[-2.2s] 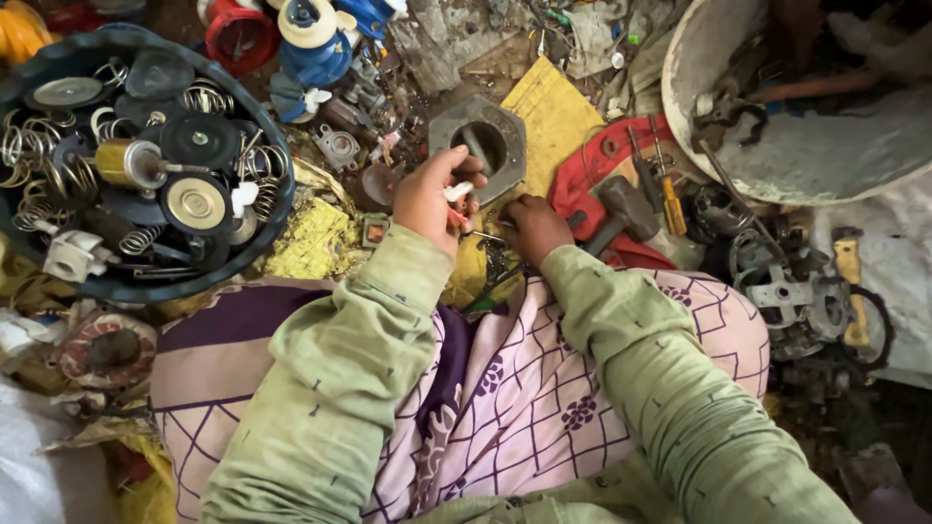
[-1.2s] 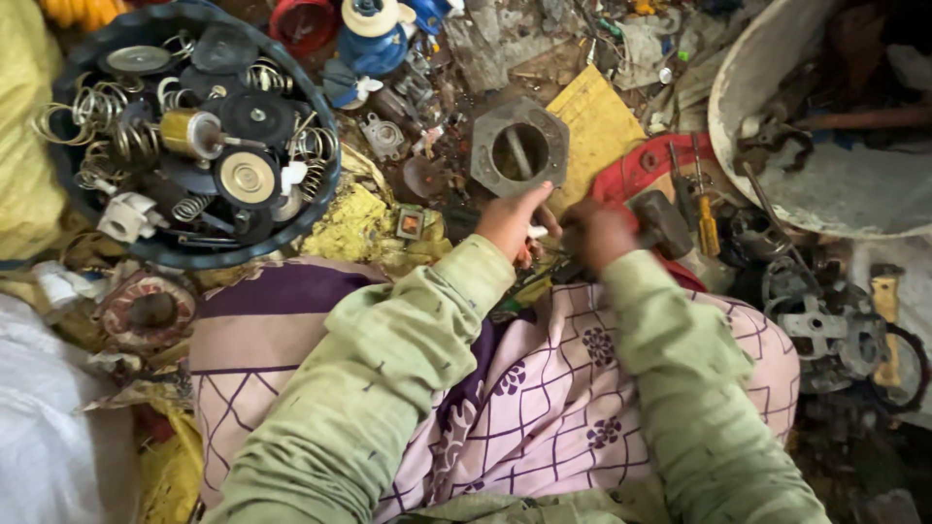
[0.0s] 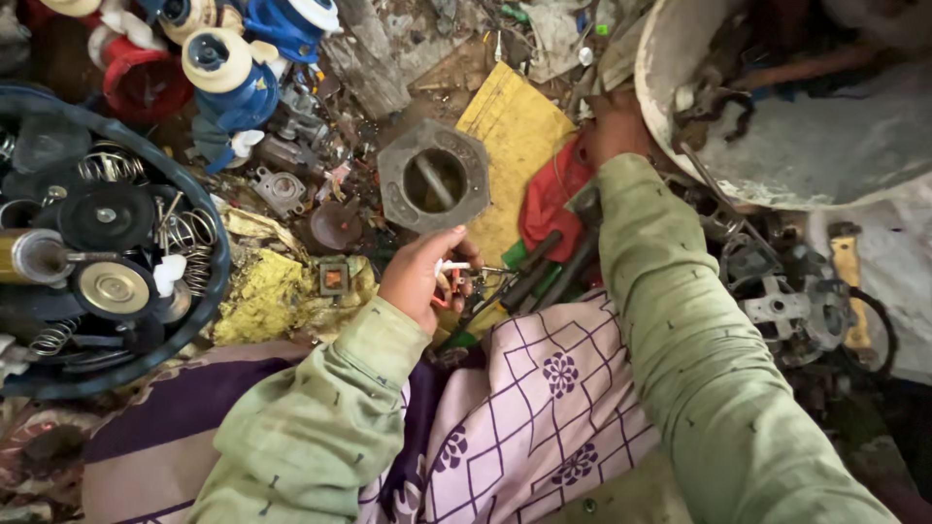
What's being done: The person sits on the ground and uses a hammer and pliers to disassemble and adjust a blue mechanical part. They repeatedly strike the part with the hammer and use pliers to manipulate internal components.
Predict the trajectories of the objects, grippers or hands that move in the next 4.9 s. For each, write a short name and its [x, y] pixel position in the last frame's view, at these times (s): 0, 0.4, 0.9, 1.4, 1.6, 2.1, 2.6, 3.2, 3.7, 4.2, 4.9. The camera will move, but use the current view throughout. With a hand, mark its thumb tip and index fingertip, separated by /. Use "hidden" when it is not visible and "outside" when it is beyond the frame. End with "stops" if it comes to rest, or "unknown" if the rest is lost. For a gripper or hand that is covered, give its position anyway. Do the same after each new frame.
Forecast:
blue gas regulator body: hidden hidden hidden outside outside outside outside outside outside outside [454, 158]
handful of small white and orange plastic bits: [449, 279] [423, 263] [410, 211] [471, 215] [486, 201] outside hidden hidden hidden hidden hidden
left hand: [453, 230]/[467, 249] [402, 206]/[441, 228] [353, 161]/[417, 171] [413, 224]/[498, 181] [356, 173]/[441, 148] [297, 107]/[361, 132] [306, 100]/[354, 128] [143, 98]/[198, 106] [283, 110]/[328, 122] [311, 101]/[348, 116] [431, 191]/[402, 168]
right hand: [588, 121]/[587, 99] [554, 100]/[561, 91] [475, 170]/[428, 173] [504, 176]/[465, 163] [517, 175]/[482, 160] outside outside [736, 7]/[715, 25] outside outside [538, 209]/[530, 196]

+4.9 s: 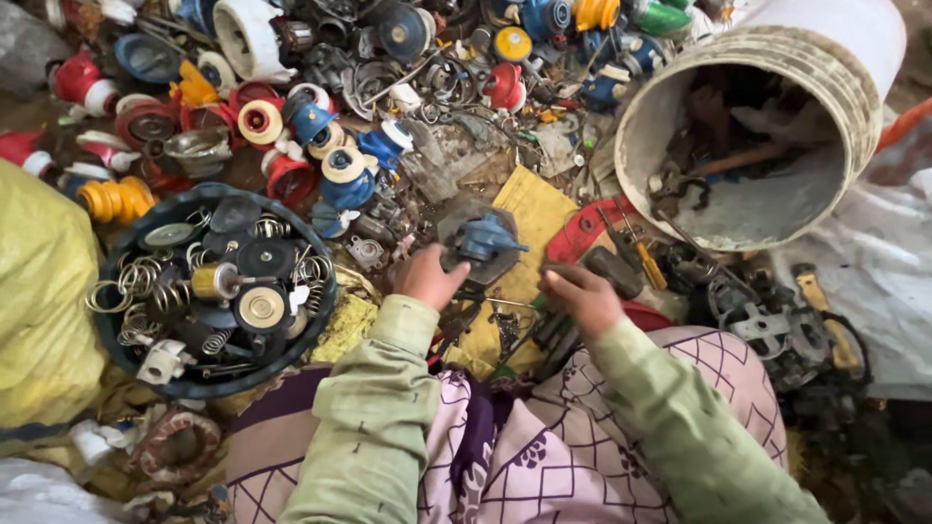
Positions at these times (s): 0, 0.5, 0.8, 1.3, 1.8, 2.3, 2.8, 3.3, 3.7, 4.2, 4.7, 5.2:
blue gas regulator body: [484, 240] [471, 248] [463, 252] [440, 213] [446, 261] [429, 269] [452, 261] [477, 259] [466, 245] [381, 187] [388, 186] [405, 174]
large steel hex nut: [478, 240] [478, 240] [478, 240] [478, 240] [478, 240] [478, 240] [478, 240] [478, 240] [478, 240] [482, 238] [492, 252] [508, 250]
left hand: [467, 266]/[442, 252] [487, 275]/[431, 261] [473, 274]/[432, 261] [422, 230]/[422, 211] [446, 290]/[406, 251] [434, 296]/[395, 248] [452, 284]/[426, 256] [489, 283]/[459, 274] [475, 287]/[451, 240] [420, 219]/[408, 192] [427, 217]/[405, 192] [444, 201]/[414, 181]
right hand: [554, 273]/[547, 266] [546, 269]/[536, 266] [533, 281]/[523, 279] [526, 286]/[516, 287] [526, 285]/[519, 284] [522, 300]/[501, 251] [517, 268]/[523, 239] [514, 272]/[502, 250] [513, 277]/[508, 250] [435, 282]/[434, 240] [470, 242]/[480, 217] [502, 240]/[526, 204]

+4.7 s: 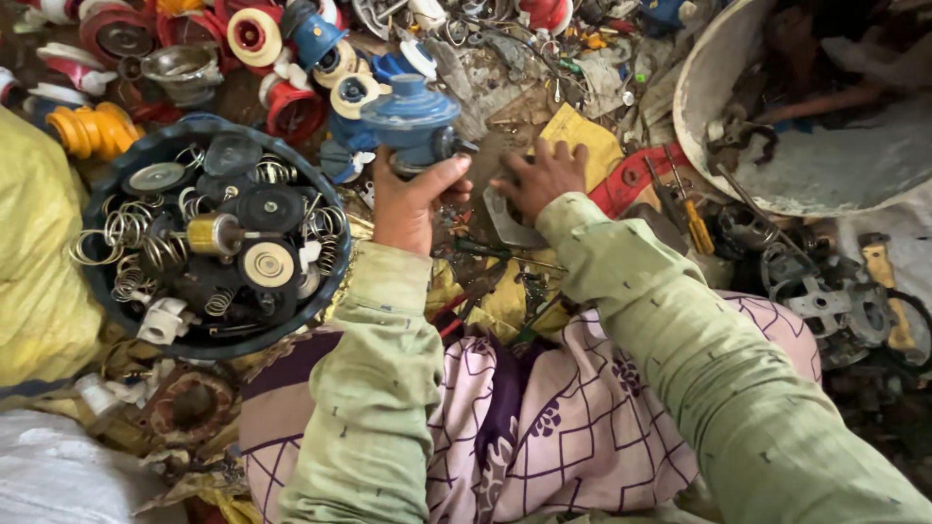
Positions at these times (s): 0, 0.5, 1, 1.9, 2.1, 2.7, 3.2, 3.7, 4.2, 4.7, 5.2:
blue gas regulator body: [414, 122] [433, 108] [423, 103] [471, 168] [491, 197] [492, 200] [498, 200] [503, 197] [503, 196] [506, 196] [520, 191]
steel hammer: [654, 227] [654, 227] [654, 227] [654, 227] [654, 227] [654, 227] [654, 227] [666, 250] [675, 239] [598, 224] outside
large steel hex nut: [521, 201] [534, 200] [530, 212] [557, 190] [561, 190] [552, 172] stops
left hand: [458, 162]/[432, 130] [480, 144]/[444, 117] [472, 133]/[438, 105] [491, 209]/[450, 164] [499, 235]/[466, 185] [501, 241]/[463, 192] [509, 239]/[471, 199] [515, 238]/[480, 204] [514, 237]/[478, 208] [523, 237]/[490, 209] [531, 233]/[499, 204]
right hand: [496, 187]/[508, 159] [531, 186]/[559, 146] [533, 176]/[520, 161] [572, 228]/[568, 214] [574, 246]/[565, 213] [565, 199]/[561, 180] [607, 262]/[599, 264] [634, 236]/[629, 242] [620, 254]/[623, 246] [546, 278]/[565, 239] [774, 294]/[738, 275]

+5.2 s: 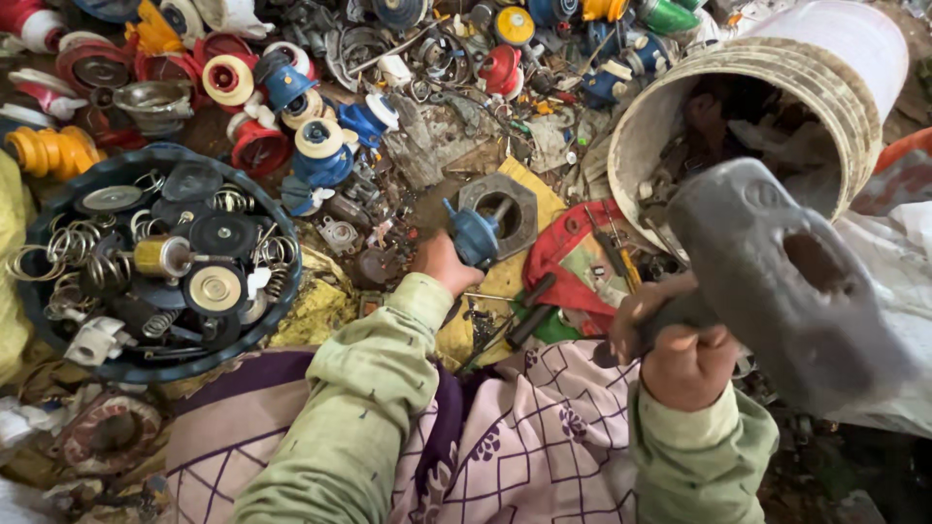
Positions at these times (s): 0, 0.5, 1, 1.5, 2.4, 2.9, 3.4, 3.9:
blue gas regulator body: [472, 236] [469, 237] [464, 235] [472, 239] [457, 270] [498, 298] [491, 325] [455, 246]
steel hammer: [743, 291] [606, 274] [513, 270] [601, 266] [528, 259] [595, 281] [576, 287] [568, 284]
left hand: [481, 276]/[452, 247] [474, 277]/[447, 245] [479, 277]/[452, 244] [478, 278]/[449, 249] [465, 264]/[449, 241] [477, 283]/[494, 266] [479, 316]/[492, 299] [459, 275]/[445, 244]
right hand: [668, 331]/[642, 314] [573, 301]/[568, 319] [501, 297]/[500, 306] [550, 282]/[545, 287] [528, 284]/[533, 302] [595, 271]/[578, 302] [544, 275]/[547, 293] [535, 280]/[539, 299]

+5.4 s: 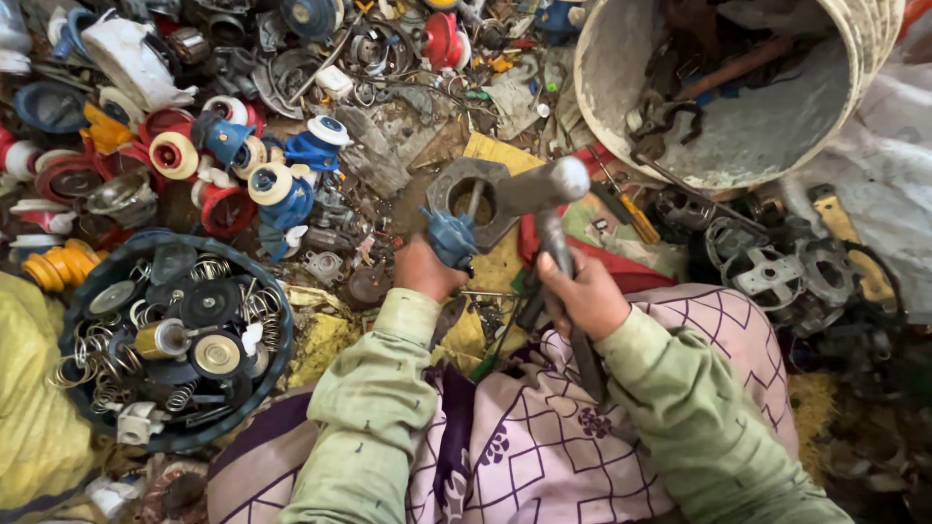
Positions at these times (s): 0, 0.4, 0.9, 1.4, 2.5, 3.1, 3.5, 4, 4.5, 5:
blue gas regulator body: [450, 237] [450, 234] [454, 231] hidden [451, 229] [459, 233] [451, 228] [452, 238] [442, 231] [309, 271]
steel hammer: [550, 230] [489, 254] [700, 274] [506, 271] [496, 257] [762, 314] [477, 271] [489, 252] [573, 225] [558, 274]
left hand: [464, 274]/[430, 250] [474, 272]/[463, 249] [471, 271]/[443, 259] [476, 263]/[452, 244] [477, 265]/[461, 243] [473, 270]/[446, 259] [484, 260]/[461, 230] [476, 267]/[458, 248] [462, 259]/[446, 251] [366, 299]/[348, 270]
right hand: [542, 268]/[549, 281] [493, 296]/[526, 302] [602, 302]/[578, 291] [495, 296]/[512, 304] [495, 279]/[520, 286] [571, 305]/[559, 296] [488, 286]/[517, 299] [495, 274]/[522, 286] [566, 245]/[562, 276] [552, 268]/[572, 260]

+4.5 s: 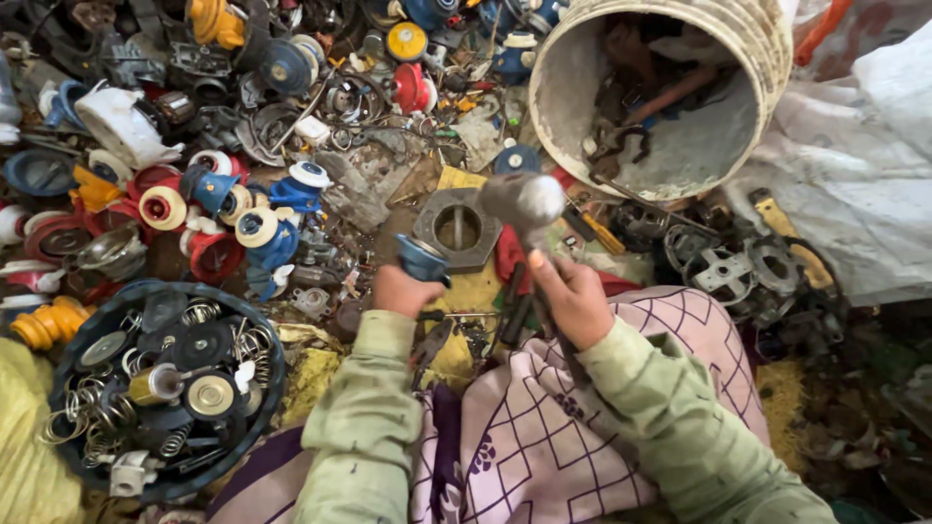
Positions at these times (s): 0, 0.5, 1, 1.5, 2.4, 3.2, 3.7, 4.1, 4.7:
blue gas regulator body: [422, 262] [297, 307] [342, 272] [356, 262] [349, 242] [354, 262] [385, 245] [360, 238] [422, 297]
steel hammer: [534, 242] [532, 292] stops
left hand: [443, 286]/[427, 280] [353, 329]/[334, 304] [378, 275]/[378, 274] [397, 267]/[388, 262] [386, 238]/[362, 236] [396, 268]/[378, 263] [420, 251]/[394, 242] [406, 244]/[364, 219] [448, 301]/[420, 271]
right hand: [537, 263]/[537, 293] [529, 288]/[547, 280] [517, 164]/[511, 135] [542, 166]/[539, 140] outside [514, 191]/[509, 174] [348, 211]/[307, 189] [338, 250]/[298, 242] [463, 299]/[460, 282]

